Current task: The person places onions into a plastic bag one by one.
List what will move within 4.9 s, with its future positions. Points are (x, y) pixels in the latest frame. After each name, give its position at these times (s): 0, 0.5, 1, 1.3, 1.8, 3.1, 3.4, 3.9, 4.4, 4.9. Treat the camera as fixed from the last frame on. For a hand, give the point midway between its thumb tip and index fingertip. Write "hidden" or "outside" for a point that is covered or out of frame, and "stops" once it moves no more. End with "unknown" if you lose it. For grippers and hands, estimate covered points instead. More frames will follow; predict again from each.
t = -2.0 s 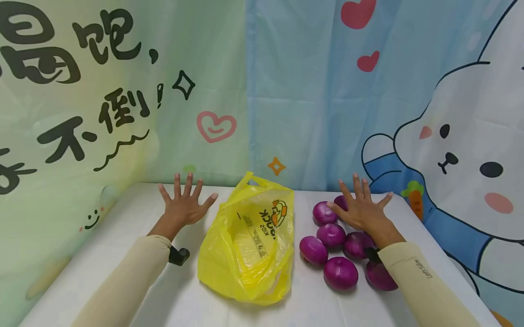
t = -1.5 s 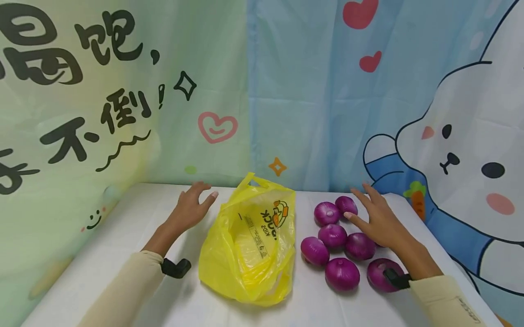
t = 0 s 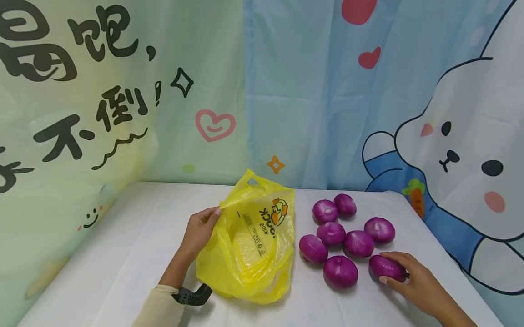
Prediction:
purple onion: (387, 269) (372, 238) (331, 214) (311, 207) (273, 201) (245, 217) (246, 220) (245, 224) stops
right hand: (382, 264) (368, 235) (334, 212) (314, 204) (278, 197) (249, 212) (249, 216) (249, 222) (252, 218) (258, 224)

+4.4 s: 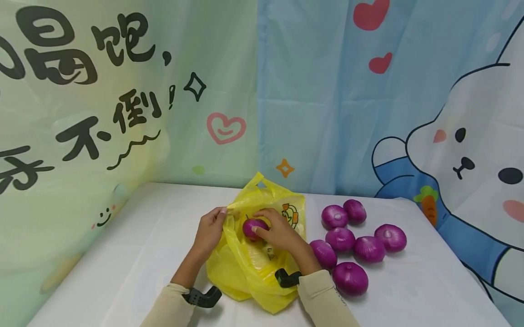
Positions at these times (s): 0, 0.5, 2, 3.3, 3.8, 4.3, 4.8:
purple onion: (350, 279) (350, 279) (350, 279) (349, 281) (347, 280) (326, 258) (296, 226)
right hand: (260, 221) (267, 227) (348, 248) (346, 274) (347, 272) (328, 250) (299, 220)

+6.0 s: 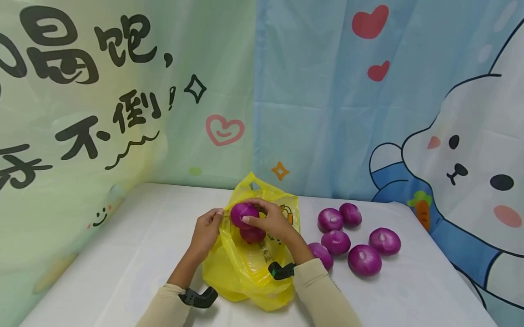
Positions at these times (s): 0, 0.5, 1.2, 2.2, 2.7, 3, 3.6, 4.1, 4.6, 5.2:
purple onion: (245, 215) (242, 222) (237, 237) (232, 239) stops
left hand: (232, 210) (228, 207) (223, 204) stops
right hand: (251, 209) (246, 216) (235, 234) (248, 225) (266, 224) (274, 228) (307, 231) (311, 242) (310, 252) (310, 252)

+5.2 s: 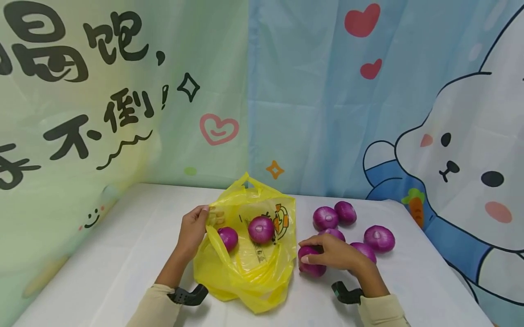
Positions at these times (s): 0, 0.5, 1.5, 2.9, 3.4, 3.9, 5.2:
purple onion: (312, 260) (311, 244) (273, 217) (244, 218) (238, 226) (238, 234) (238, 241)
right hand: (305, 250) (309, 233) (274, 206) (246, 207) (238, 215) (238, 222) (254, 220)

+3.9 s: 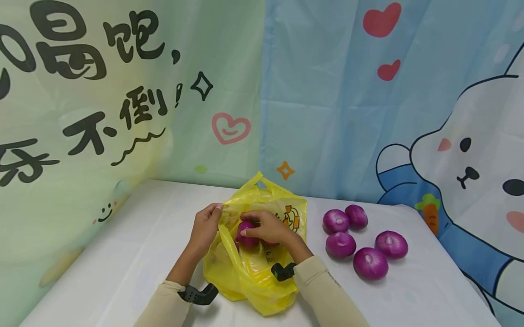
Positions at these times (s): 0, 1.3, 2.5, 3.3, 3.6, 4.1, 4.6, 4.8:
right hand: (248, 222) (265, 221) (301, 241) (325, 249) (339, 249) (360, 246) (366, 252) (361, 257)

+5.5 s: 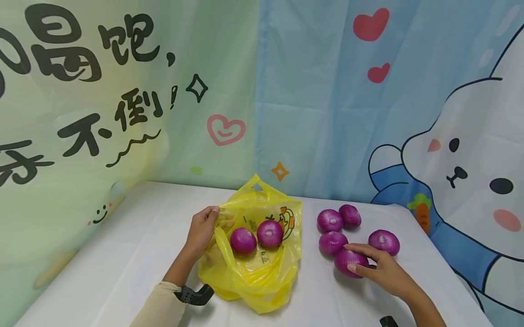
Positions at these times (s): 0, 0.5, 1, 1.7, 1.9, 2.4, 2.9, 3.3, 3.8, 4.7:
purple onion: (351, 263) (336, 254) (312, 231) (275, 215) (270, 216) (249, 219) (248, 213) (247, 216) (246, 220) (245, 224)
right hand: (351, 254) (336, 245) (315, 223) (278, 206) (272, 208) (253, 210) (252, 205) (249, 207) (247, 212) (254, 215)

